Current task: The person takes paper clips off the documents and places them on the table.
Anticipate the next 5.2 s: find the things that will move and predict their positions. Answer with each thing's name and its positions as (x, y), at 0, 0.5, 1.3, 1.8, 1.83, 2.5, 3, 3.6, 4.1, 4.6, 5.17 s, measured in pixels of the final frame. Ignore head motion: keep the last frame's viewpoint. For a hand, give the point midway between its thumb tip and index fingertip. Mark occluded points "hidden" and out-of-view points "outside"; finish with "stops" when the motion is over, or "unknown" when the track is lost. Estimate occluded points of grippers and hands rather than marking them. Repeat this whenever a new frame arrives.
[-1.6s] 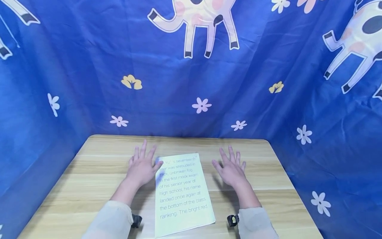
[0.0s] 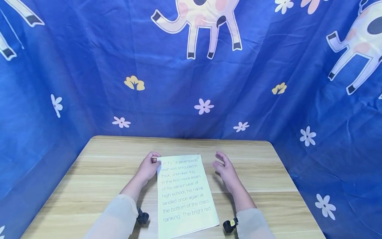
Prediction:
red paper clip: (198, 157) (198, 156) (200, 157) (200, 158) (200, 158) (200, 159) (201, 159) (201, 159) (202, 158) (207, 156) (209, 158)
right hand: (205, 157) (197, 153) (190, 158) (189, 158) (189, 158) (190, 160) (190, 160) (191, 160) (192, 159) (196, 157) (199, 159)

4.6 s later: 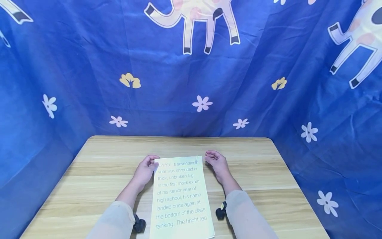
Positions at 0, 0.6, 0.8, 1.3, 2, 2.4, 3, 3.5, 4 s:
red paper clip: (206, 155) (208, 156) (213, 156) (221, 160) (224, 162) stops
right hand: (195, 155) (198, 158) (203, 158) (211, 161) (214, 164) (214, 162) stops

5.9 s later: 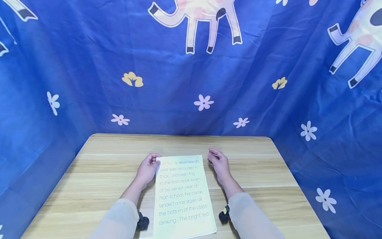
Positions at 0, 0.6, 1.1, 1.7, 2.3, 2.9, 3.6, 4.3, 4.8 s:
right hand: (199, 153) (191, 155) (188, 156) (187, 158) stops

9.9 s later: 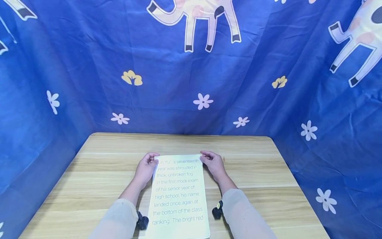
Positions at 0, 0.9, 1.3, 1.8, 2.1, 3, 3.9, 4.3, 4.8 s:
yellow paper clip: (201, 155) (201, 155) (208, 154) (224, 154) (227, 155) (227, 158) stops
right hand: (190, 155) (190, 155) (197, 154) (213, 155) (217, 156) (217, 159) (218, 158) (223, 152) (225, 146)

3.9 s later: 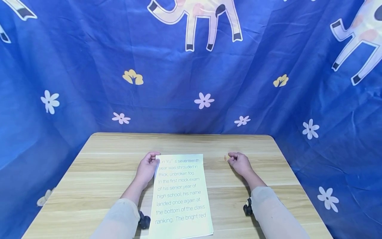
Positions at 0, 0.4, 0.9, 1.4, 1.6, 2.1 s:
left hand: (148, 157) (150, 158) (152, 156) stops
right hand: (219, 157) (224, 151) (226, 145) (217, 149) (215, 152) (209, 153)

